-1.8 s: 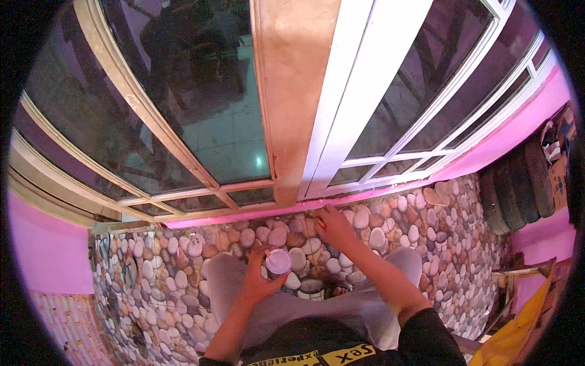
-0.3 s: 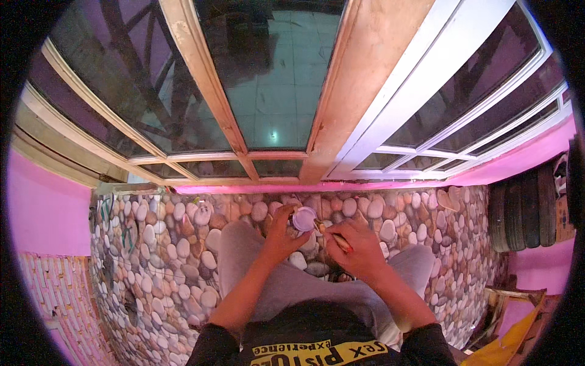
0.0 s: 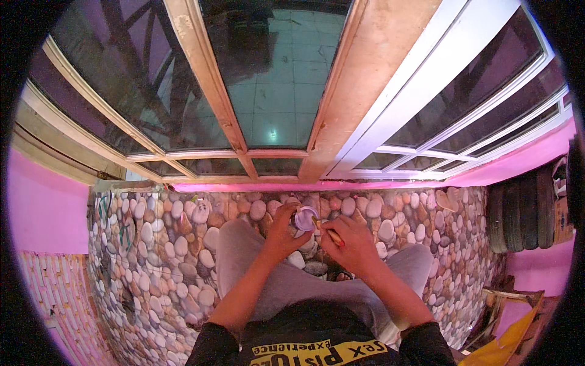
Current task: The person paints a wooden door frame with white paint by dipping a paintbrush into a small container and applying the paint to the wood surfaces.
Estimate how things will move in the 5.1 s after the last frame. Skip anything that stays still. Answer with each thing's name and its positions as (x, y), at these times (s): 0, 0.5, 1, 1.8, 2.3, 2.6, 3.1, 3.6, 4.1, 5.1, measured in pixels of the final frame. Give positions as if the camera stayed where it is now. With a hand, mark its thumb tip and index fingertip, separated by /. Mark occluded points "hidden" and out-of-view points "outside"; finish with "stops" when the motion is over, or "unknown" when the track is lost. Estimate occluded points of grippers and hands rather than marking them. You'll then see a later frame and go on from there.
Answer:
small paint can: (304, 220) (305, 217) (297, 217) (294, 220) (295, 218) (294, 219) (300, 223) (304, 227) (313, 230) (341, 208)
paintbrush with red-tipped handle: (327, 231) (342, 220) (344, 201) (344, 192) (354, 203) (355, 200) (440, 154) (470, 119) (481, 111) (390, 216)
left hand: (309, 232)/(298, 206) (311, 228)/(298, 203) (303, 229)/(289, 207) (300, 231)/(286, 208) (302, 229)/(288, 207) (303, 231)/(287, 209) (308, 235)/(291, 212) (311, 243)/(298, 217) (318, 245)/(306, 214) (346, 227)/(337, 187)
right hand: (324, 235)/(327, 228) (352, 223)/(350, 221) (353, 200)/(349, 200) (352, 191)/(348, 191) (361, 207)/(358, 205) (365, 206)/(362, 201) (443, 174)/(451, 160) (479, 138)/(485, 120) (488, 129)/(492, 109) (389, 222)/(396, 214)

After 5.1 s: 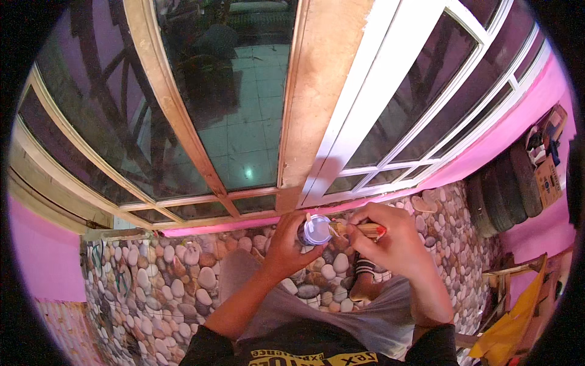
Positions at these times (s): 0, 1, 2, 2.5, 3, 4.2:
small paint can: (315, 231) (322, 214) (310, 231) (306, 242) (291, 246) (283, 230)
paintbrush with red-tipped handle: (352, 229) (380, 209) (401, 138) (399, 139) (433, 102) (336, 190)
left hand: (323, 246)/(308, 214) (331, 231)/(315, 198) (319, 248)/(300, 219) (315, 258)/(296, 229) (303, 263)/(284, 233) (297, 248)/(272, 221)
right hand: (352, 234)/(357, 226) (396, 204)/(392, 204) (413, 151)/(411, 133) (409, 153)/(406, 134) (444, 127)/(444, 115) (351, 186)/(347, 188)

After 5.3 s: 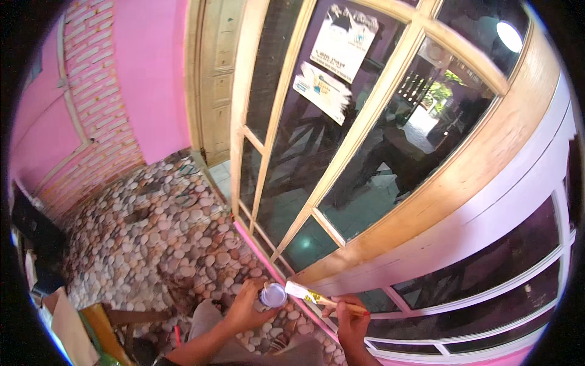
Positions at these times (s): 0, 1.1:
small paint can: (272, 296) (288, 304)
paintbrush with red-tipped handle: (325, 301) (332, 313)
left hand: (277, 308)/(266, 282) (292, 321)/(283, 284)
right hand: (339, 304)/(336, 301) (324, 314)/(334, 306)

